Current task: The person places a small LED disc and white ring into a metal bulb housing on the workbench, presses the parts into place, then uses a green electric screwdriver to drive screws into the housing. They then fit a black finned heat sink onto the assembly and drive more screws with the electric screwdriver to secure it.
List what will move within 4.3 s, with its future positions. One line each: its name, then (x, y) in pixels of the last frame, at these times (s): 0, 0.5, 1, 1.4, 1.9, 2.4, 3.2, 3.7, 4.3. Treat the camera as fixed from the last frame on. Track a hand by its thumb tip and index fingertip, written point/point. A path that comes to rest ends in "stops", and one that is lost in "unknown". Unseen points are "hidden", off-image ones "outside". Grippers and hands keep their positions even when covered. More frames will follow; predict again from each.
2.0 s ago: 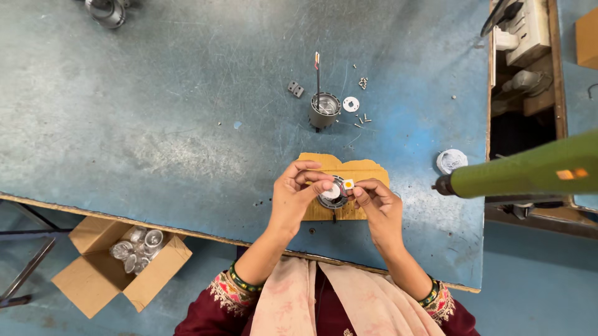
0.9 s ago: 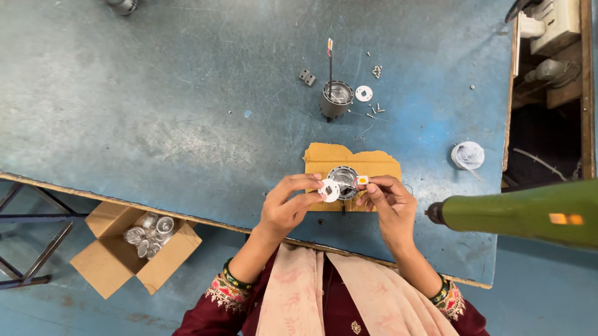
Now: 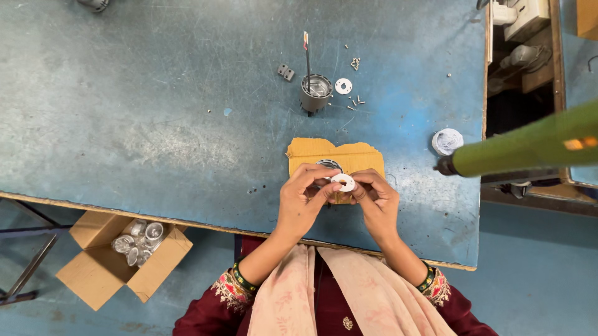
white plastic holder ring: (343, 183) (342, 182) (348, 187) (356, 184) (362, 203) (362, 203) (355, 200) (352, 196) (354, 191)
small square LED chip with yellow centre: (343, 180) (343, 182) (347, 183) (356, 182) (362, 195) (361, 198) (355, 195) (351, 189) (353, 184)
left hand: (336, 186)/(335, 173) (336, 183)/(334, 172) (340, 196)/(339, 181) (345, 192)/(345, 179) (341, 199)/(352, 193) (342, 203)/(351, 197) (344, 202)/(345, 193) (340, 196)/(338, 186) (348, 196)/(341, 185)
right hand: (353, 184)/(350, 181) (354, 187)/(349, 183) (355, 188)/(356, 182) (363, 188)/(363, 181) (375, 194)/(373, 195) (372, 199)/(373, 197) (366, 203)/(369, 201) (363, 198)/(365, 196) (365, 195)/(364, 189)

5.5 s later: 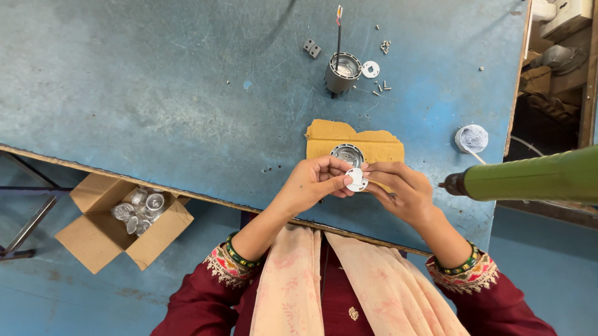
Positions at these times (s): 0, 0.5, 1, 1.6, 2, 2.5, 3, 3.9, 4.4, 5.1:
left hand: (347, 177)/(352, 171) (345, 181)/(349, 172) (344, 182)/(346, 173) (348, 185)/(346, 175) (349, 185)/(349, 173) (346, 178)/(347, 169) (345, 177)/(347, 171) (347, 178)/(350, 164) (344, 172)/(351, 163) (355, 175)/(362, 164)
right hand: (363, 183)/(366, 172) (361, 187)/(364, 175) (360, 187)/(364, 181) (366, 191)/(365, 178) (362, 183)/(359, 175) (358, 178)/(353, 174) (353, 181)/(352, 179) (356, 180)/(353, 178) (355, 178)/(351, 178) (368, 178)/(362, 175)

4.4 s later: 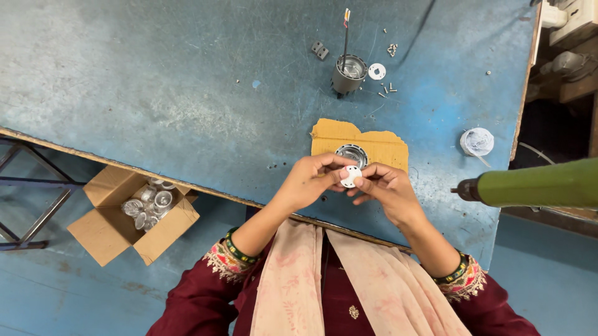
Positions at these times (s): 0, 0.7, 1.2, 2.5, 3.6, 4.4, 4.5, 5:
white plastic holder ring: (350, 176) (364, 176) (364, 171) (366, 172) (361, 172) (359, 168) (359, 169) (360, 173)
small square LED chip with yellow centre: (351, 176) (364, 176) (365, 171) (366, 172) (360, 174) (359, 168) (359, 169) (360, 173)
left hand: (348, 172)/(356, 164) (358, 175)/(366, 164) (356, 169)/(362, 160) (361, 171)/(364, 160) (361, 173)/(365, 163) (357, 163)/(361, 158) stops
right hand: (359, 179)/(355, 179) (372, 179)/(367, 176) (372, 180)/(382, 166) (372, 177)/(372, 165) (370, 174)/(364, 169) (366, 169)/(361, 164) (365, 172)/(360, 166) (361, 174)/(363, 175)

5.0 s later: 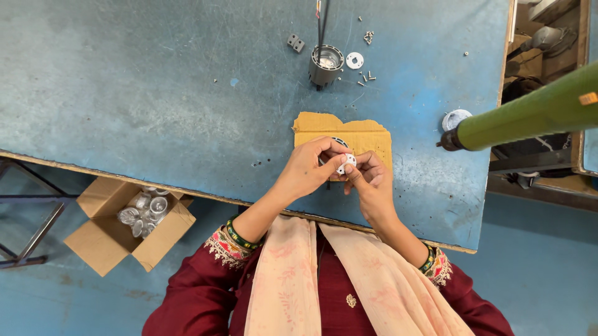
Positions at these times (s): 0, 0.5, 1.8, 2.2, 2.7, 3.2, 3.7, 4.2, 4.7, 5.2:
white plastic holder ring: (347, 163) (347, 159) (350, 161) (344, 155) (346, 160) (344, 164) (341, 159) (336, 155) (332, 162) (295, 154)
small square LED chip with yellow centre: (347, 163) (347, 160) hidden (345, 156) (346, 160) (344, 164) (341, 159) (336, 155) (332, 162) (295, 154)
left hand: (344, 158)/(347, 153) (343, 163)/(348, 147) (345, 160)/(345, 155) (339, 153)/(339, 147) (333, 158)/(340, 153) (334, 158)/(339, 155) (336, 155)/(336, 150) (324, 166)/(331, 150) (318, 163)/(326, 156) (281, 150)/(287, 149)
right hand: (348, 164)/(351, 166) (351, 162)/(351, 162) (354, 161)/(355, 163) (348, 156)/(347, 154) (352, 159)/(347, 154) (349, 162)/(345, 159) (347, 156)/(341, 154) (343, 164)/(346, 152) (346, 169)/(343, 161) (429, 154)/(450, 144)

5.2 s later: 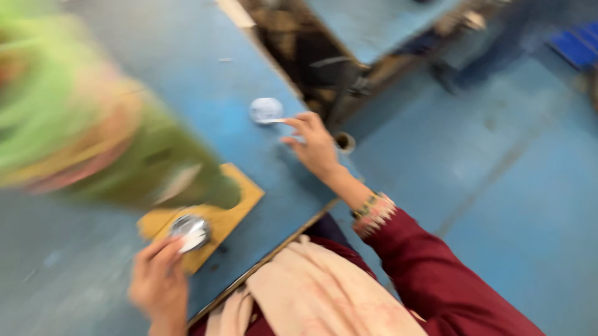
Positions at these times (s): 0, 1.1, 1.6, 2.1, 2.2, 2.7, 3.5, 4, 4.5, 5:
white plastic holder ring: (191, 241) (208, 232) (210, 232) (211, 233) (211, 233) (208, 234) (227, 220) (231, 217) stops
small square LED chip with yellow centre: (191, 241) (208, 232) (210, 232) (211, 233) (211, 233) (208, 234) (227, 220) (231, 216) stops
thin white paste applicator stick: (276, 120) hidden (274, 117) hidden hidden hidden (307, 158) (222, 217) stops
left hand: (176, 250)/(178, 246) (198, 239)/(195, 233) (202, 239)/(198, 233) (201, 241)/(198, 234) (201, 241)/(197, 235) (199, 242)/(195, 236) (223, 227)/(214, 226) (229, 226)/(220, 227) stops
right hand: (283, 139)/(286, 120) (283, 113)/(284, 107) (284, 115)/(280, 111) (291, 105)/(289, 91) (287, 108)/(285, 96) (289, 94)/(286, 87) (319, 148)/(317, 143) (261, 190)/(251, 191) (262, 193)/(252, 195) (264, 194)/(254, 198)

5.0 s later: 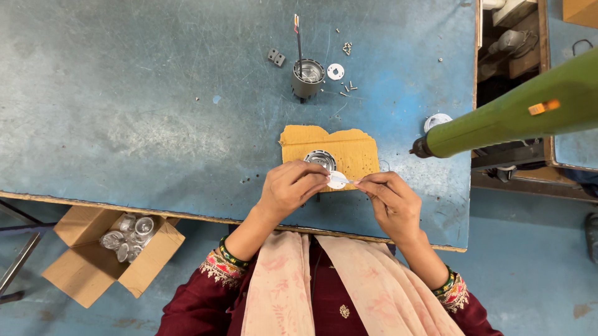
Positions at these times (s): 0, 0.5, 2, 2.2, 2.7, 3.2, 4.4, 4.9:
thin white paste applicator stick: (349, 181) (349, 182) (352, 182) (347, 174) (349, 170) hidden hidden (448, 140)
right hand: (368, 185)/(360, 182) (369, 186)/(361, 182) (378, 180)/(371, 178) (373, 176)/(365, 171) (370, 175)/(367, 169) (437, 153)/(438, 154) (340, 177)/(345, 170) (340, 185)/(341, 178)

